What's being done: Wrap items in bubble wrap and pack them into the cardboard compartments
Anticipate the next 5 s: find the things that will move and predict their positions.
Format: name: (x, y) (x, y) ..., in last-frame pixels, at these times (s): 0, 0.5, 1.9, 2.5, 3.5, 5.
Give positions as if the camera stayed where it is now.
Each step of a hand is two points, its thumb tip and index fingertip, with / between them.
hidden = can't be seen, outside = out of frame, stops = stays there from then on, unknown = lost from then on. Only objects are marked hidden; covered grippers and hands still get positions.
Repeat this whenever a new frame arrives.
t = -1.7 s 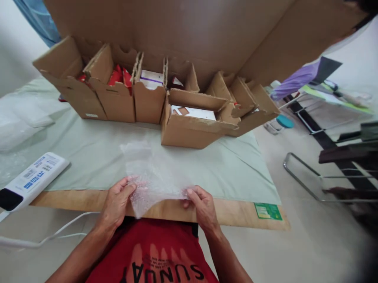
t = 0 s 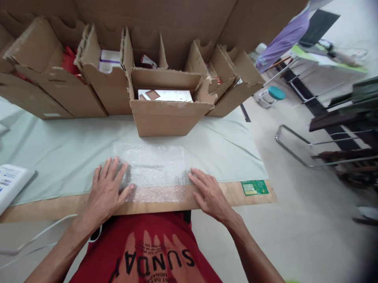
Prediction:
bubble wrap sheet: (152, 173) (153, 169) (155, 169) (160, 182) (156, 172) (154, 162)
left hand: (132, 183)/(127, 165) (130, 205)/(131, 173) (124, 171)/(121, 169) (145, 146)/(150, 143) (145, 192)/(149, 194) (146, 173)/(146, 164)
right hand: (195, 189)/(185, 174) (190, 177)/(183, 178) (183, 164)/(183, 164) (173, 208)/(170, 188) (165, 195)/(168, 172) (160, 180)/(153, 174)

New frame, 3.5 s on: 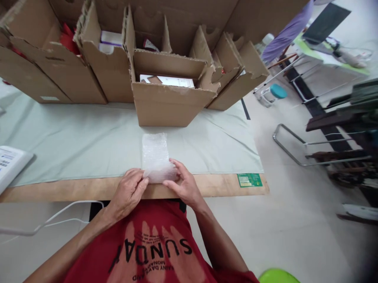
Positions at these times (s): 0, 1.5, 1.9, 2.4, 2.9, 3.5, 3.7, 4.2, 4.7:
bubble wrap sheet: (157, 160) (155, 151) (159, 162) (158, 160) (172, 169) (177, 164) (193, 136) (220, 75) (210, 83)
left hand: (146, 178)/(150, 181) (147, 160)/(147, 152) (149, 160)/(150, 156) (148, 161)/(141, 150) (163, 172)/(163, 176) (177, 169)/(179, 169) (176, 147)/(178, 141) (160, 133)/(159, 135) (156, 130)/(155, 127)
right hand: (165, 182)/(169, 161) (161, 168)/(154, 162) (165, 161)/(160, 156) (160, 160)/(161, 158) (165, 184)/(166, 151) (188, 166)/(190, 167) (215, 129)/(216, 132) (232, 71)/(232, 70) unknown

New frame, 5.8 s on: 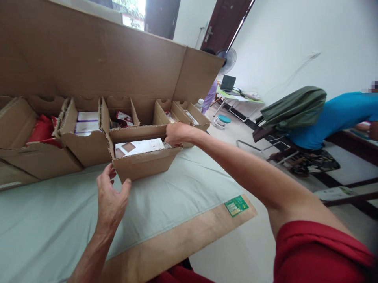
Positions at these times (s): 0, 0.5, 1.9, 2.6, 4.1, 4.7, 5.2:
cardboard bin with white box: (144, 156) (145, 155) (165, 176) (169, 166) (148, 118) stops
cardboard bin with dark red pouch: (120, 115) (120, 115) (120, 115) (120, 115) (120, 115) (120, 131) (138, 170)
left hand: (128, 177)/(112, 162) (132, 172)/(122, 155) (138, 187)/(135, 170) (158, 172)/(147, 161) (150, 185)/(145, 175) (135, 207)/(135, 198) (107, 203)/(98, 193)
right hand: (171, 142)/(173, 144) (171, 162)/(169, 148) (194, 191)/(193, 183) (184, 187)/(185, 172) (142, 140)/(139, 133) (127, 135)/(124, 130) (164, 181)/(159, 183)

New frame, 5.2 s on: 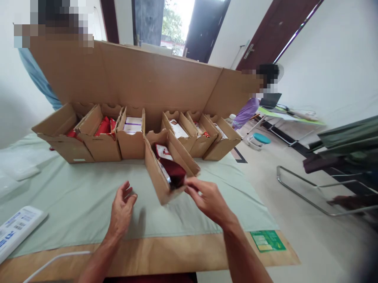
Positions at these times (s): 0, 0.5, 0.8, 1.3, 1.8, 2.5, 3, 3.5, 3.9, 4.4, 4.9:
cardboard bin with dark red pouch: (168, 167) (189, 180) (164, 165) (159, 156) stops
bubble wrap sheet: hidden hidden hidden hidden hidden outside outside (117, 191) (148, 200) (154, 205) (156, 210)
left hand: (136, 191)/(130, 182) (159, 202)/(152, 184) (149, 190)/(137, 176) (148, 182)/(133, 165) (130, 220)/(133, 200) (135, 219)/(132, 204) (127, 220)/(129, 196) (105, 221)/(103, 203) (130, 198)/(123, 189) (133, 201)/(126, 203) (131, 200)/(134, 204)
right hand: (187, 184)/(182, 185) (204, 207)/(203, 199) (181, 180)/(181, 170) (175, 173)/(175, 167) (174, 198)/(171, 191) (29, 177)/(16, 180) outside (131, 183)/(142, 185) (160, 194)/(164, 196) (172, 196)/(174, 199) (136, 230)/(139, 204)

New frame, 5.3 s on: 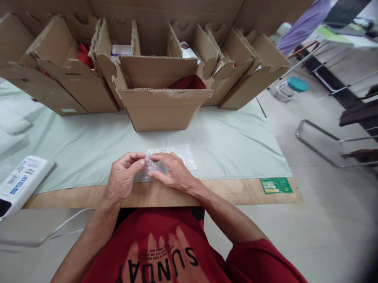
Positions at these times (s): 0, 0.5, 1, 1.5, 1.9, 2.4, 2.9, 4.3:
bubble wrap sheet: (165, 162) (170, 188) (161, 167) (162, 160) (162, 159) (161, 159) (161, 161) (173, 167)
left hand: (146, 160)/(143, 157) (149, 165)/(138, 143) (137, 152)/(136, 146) (136, 149)/(132, 138) (156, 162)/(155, 149) (162, 166)/(162, 150) (158, 186)/(158, 167) (143, 159)/(141, 166)
right hand: (149, 171)/(147, 161) (158, 150)/(153, 152) (187, 153)/(186, 141) (186, 147)/(186, 133) (174, 162)/(172, 146) (177, 163)/(174, 148) (200, 183)/(186, 174) (196, 164)/(196, 165)

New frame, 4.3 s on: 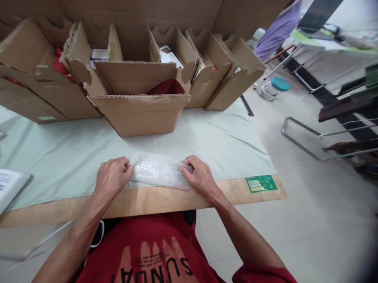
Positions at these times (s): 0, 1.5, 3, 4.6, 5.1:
bubble wrap sheet: (158, 171) (146, 163) (147, 183) (147, 96) (148, 109)
left hand: (128, 165)/(126, 171) (141, 185)/(141, 172) (151, 181)/(147, 162) unknown
right hand: (182, 167)/(182, 167) (158, 181)/(150, 178) (149, 175)/(150, 172) (162, 88)/(162, 95) (165, 102)/(167, 104)

